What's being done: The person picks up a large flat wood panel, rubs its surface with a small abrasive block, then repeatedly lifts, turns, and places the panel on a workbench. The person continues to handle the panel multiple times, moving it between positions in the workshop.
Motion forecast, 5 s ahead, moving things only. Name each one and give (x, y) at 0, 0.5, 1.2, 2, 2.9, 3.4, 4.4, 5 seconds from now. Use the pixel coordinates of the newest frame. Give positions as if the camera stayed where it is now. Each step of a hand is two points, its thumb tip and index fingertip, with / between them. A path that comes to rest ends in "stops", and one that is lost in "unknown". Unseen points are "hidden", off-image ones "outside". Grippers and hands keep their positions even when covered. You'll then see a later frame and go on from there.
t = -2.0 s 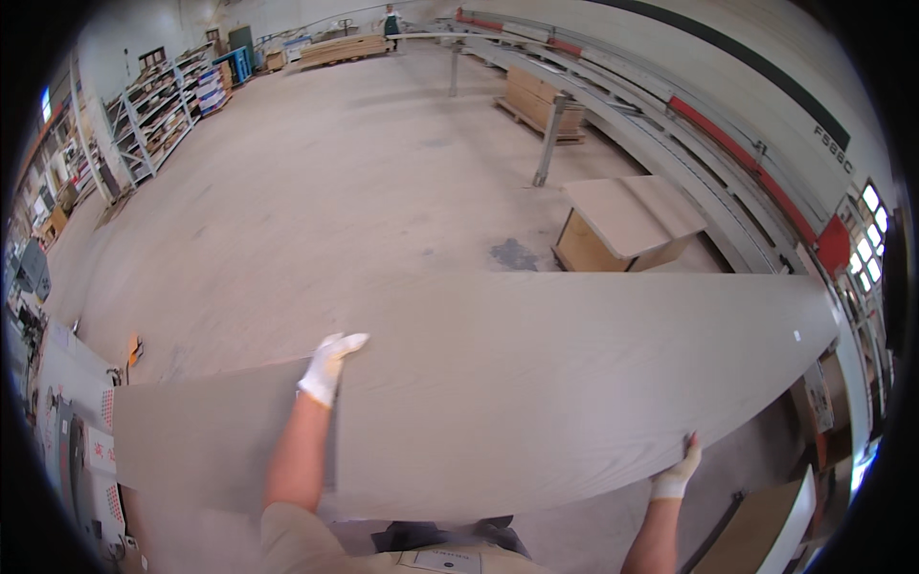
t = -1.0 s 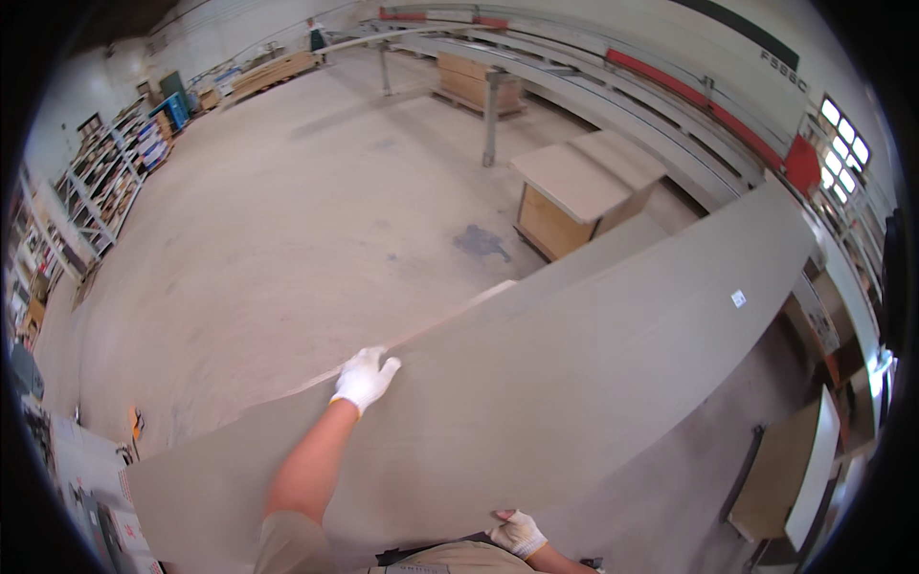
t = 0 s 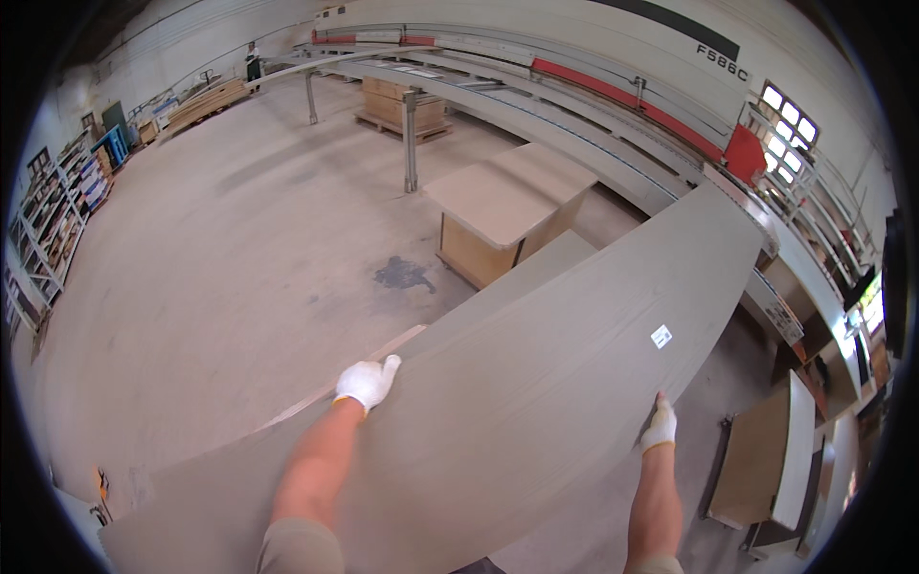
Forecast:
long grey wood-grain panel: (524, 395) (385, 464) (364, 483) (333, 501) (250, 554) (271, 534) (276, 545) (274, 534)
left hand: (392, 359)/(376, 382) (230, 436)/(227, 456) (165, 465)/(166, 481) (216, 477)/(216, 479) (217, 472)/(214, 473) outside/(302, 567) outside outside
right hand: (659, 393)/(650, 393) (526, 501)/(521, 497) (440, 539)/(453, 540) (447, 517)/(457, 494) (433, 493)/(430, 465) (420, 474)/(421, 446) (541, 413)/(534, 409) (534, 424)/(538, 424)

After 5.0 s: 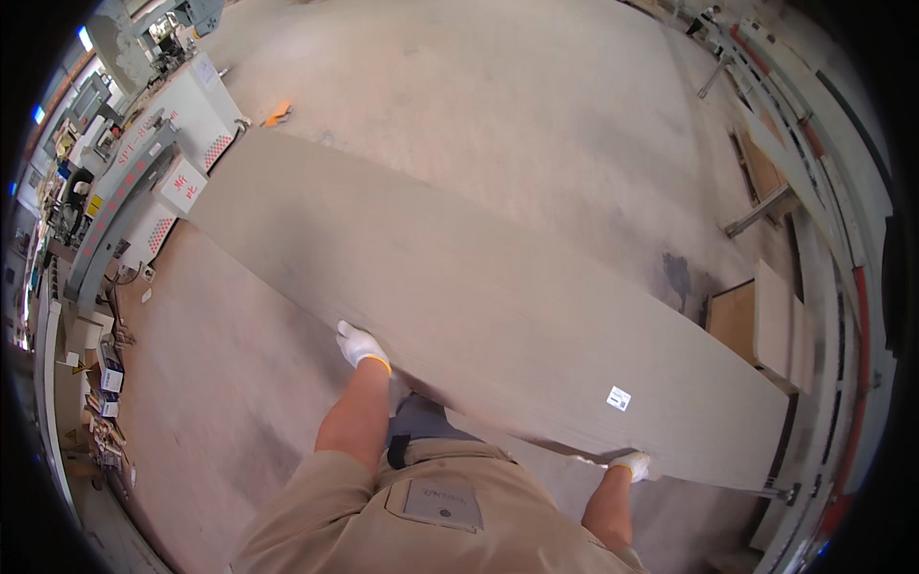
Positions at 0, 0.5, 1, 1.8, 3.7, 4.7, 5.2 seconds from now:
long grey wood-grain panel: (467, 309) (448, 288) (457, 293) (479, 300) (570, 248) stops
long grey wood-grain panel: (775, 165) (775, 165) (775, 165) (775, 165) (775, 165) (780, 531) (781, 368)
left hand: (340, 322)/(346, 328) (351, 332)/(362, 347) (347, 334)/(361, 352) (337, 327)/(345, 343) (664, 391)/(657, 394) (713, 509)/(704, 507) (679, 284)/(677, 288)
right hand: (647, 456)/(641, 458) (643, 451)/(635, 457) (638, 448)/(631, 454) (617, 458)/(612, 461) (690, 572)/outside (680, 556)/(674, 553) (748, 497)/(740, 478)

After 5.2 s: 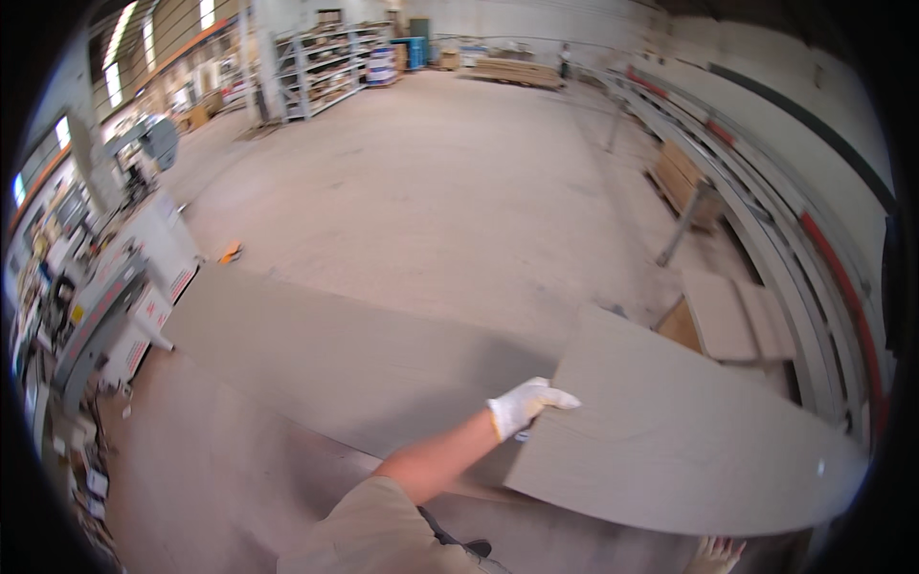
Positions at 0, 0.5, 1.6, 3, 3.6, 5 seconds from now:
long grey wood-grain panel: (704, 445) (573, 421) (683, 500) (553, 437) (533, 435) (376, 398)
left hand: (576, 403)/(581, 404) (388, 375)/(373, 368) (666, 411)/(644, 417) (366, 290)/(349, 301) (353, 284)/(333, 292) (312, 362)/(299, 349)
right hand: (746, 540)/(734, 526) (639, 539)/(651, 538) (755, 557)/(746, 551) (547, 510)/(533, 513) (514, 489)/(501, 489) (554, 473)/(574, 454)

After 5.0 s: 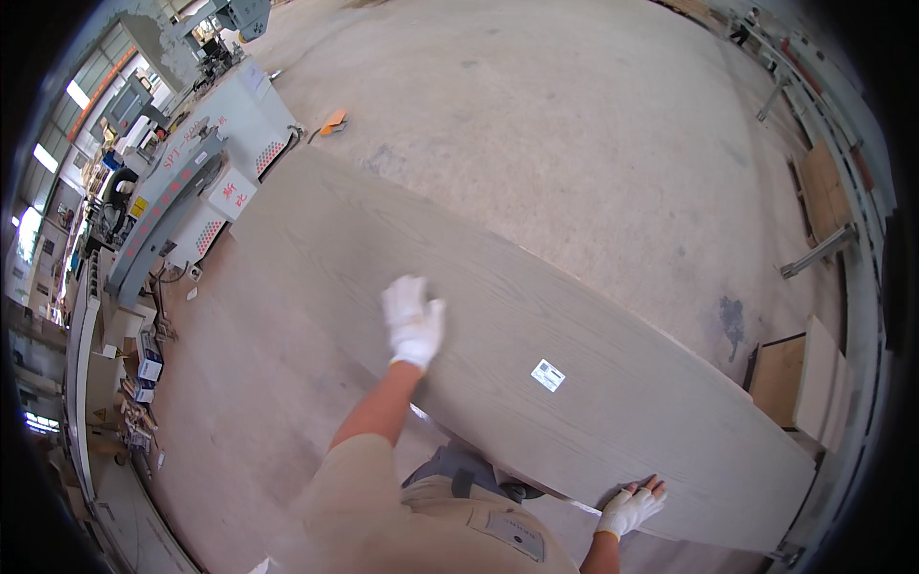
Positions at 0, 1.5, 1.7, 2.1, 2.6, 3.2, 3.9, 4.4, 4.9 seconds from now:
long grey wood-grain panel: (495, 344) (740, 553) stops
left hand: (437, 303)/(422, 284) (594, 455)/(603, 427) (615, 474)/(628, 447) (652, 513)/(667, 496) (646, 512)/(662, 495) (654, 467)/(673, 455) (668, 464)/(684, 448) (651, 473)/(662, 454) outside/(584, 571)
right hand: (634, 490)/(658, 479) outside outside outside outside outside outside outside outside

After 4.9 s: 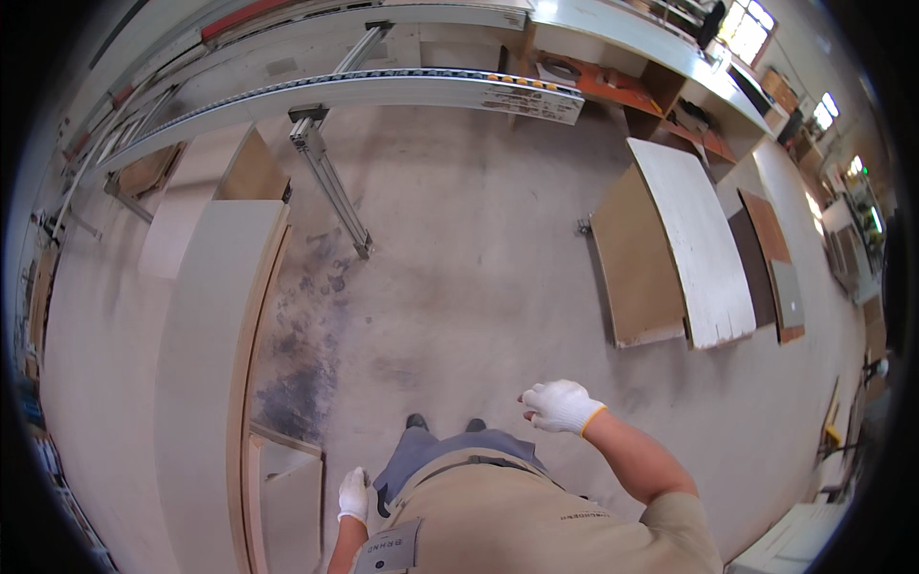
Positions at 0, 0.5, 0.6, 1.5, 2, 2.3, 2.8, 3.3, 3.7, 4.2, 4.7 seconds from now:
left hand: (358, 474)/(362, 475) (400, 465)/(407, 467) (410, 436)/(413, 436) (517, 437)/(523, 432) (442, 512)/(442, 516) (371, 503)/(375, 507) (283, 402)/(291, 406) (278, 399)/(288, 411) (283, 397)/(278, 407) (275, 424)/(279, 432) (299, 417)/(302, 419)
right hand: (528, 415)/(526, 403) (493, 332)/(488, 325) (507, 315)/(496, 306) (489, 86)/(491, 80) (481, 298)/(478, 278) (512, 366)/(517, 352) (429, 367)/(431, 357) (465, 523)/(471, 523) (447, 510)/(451, 507) (419, 538)/(422, 539) (454, 517)/(456, 517)

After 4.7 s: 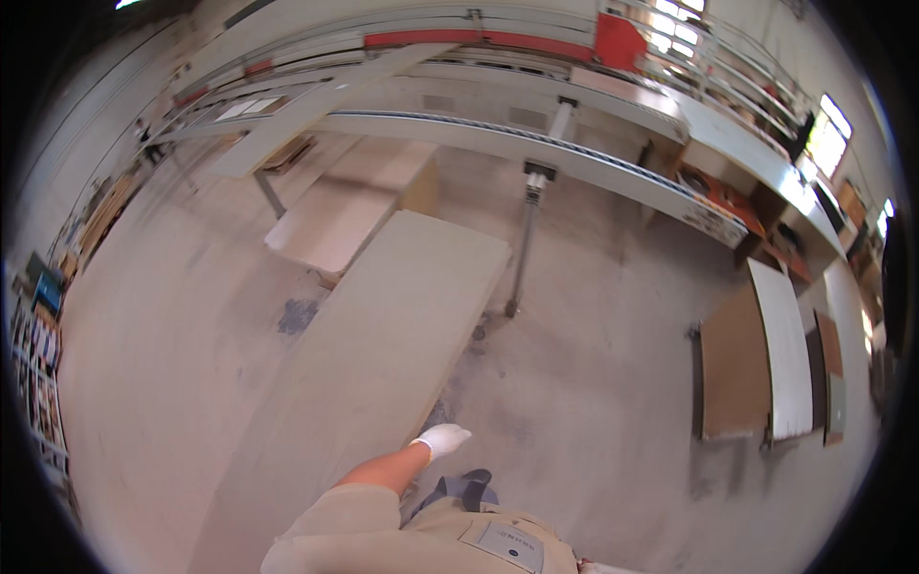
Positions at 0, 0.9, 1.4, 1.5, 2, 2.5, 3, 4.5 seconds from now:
long grey wood-grain panel: (323, 103) (323, 103) (323, 103) (323, 103) (323, 103) (533, 150) (610, 179) (708, 347)
left hand: (466, 437)/(458, 440) (472, 431)/(464, 433) (465, 418)/(470, 420) (457, 410)/(465, 413) (384, 345)/(389, 345) (378, 200)/(351, 194) (457, 211)/(453, 224) (632, 500)/(624, 495)
right hand: (570, 569)/(568, 570) (584, 528)/(585, 528) (583, 524)/(585, 521) (582, 528)/(584, 525) (556, 560)/(560, 559) outside (557, 545)/(556, 543) (675, 529)/(684, 520)

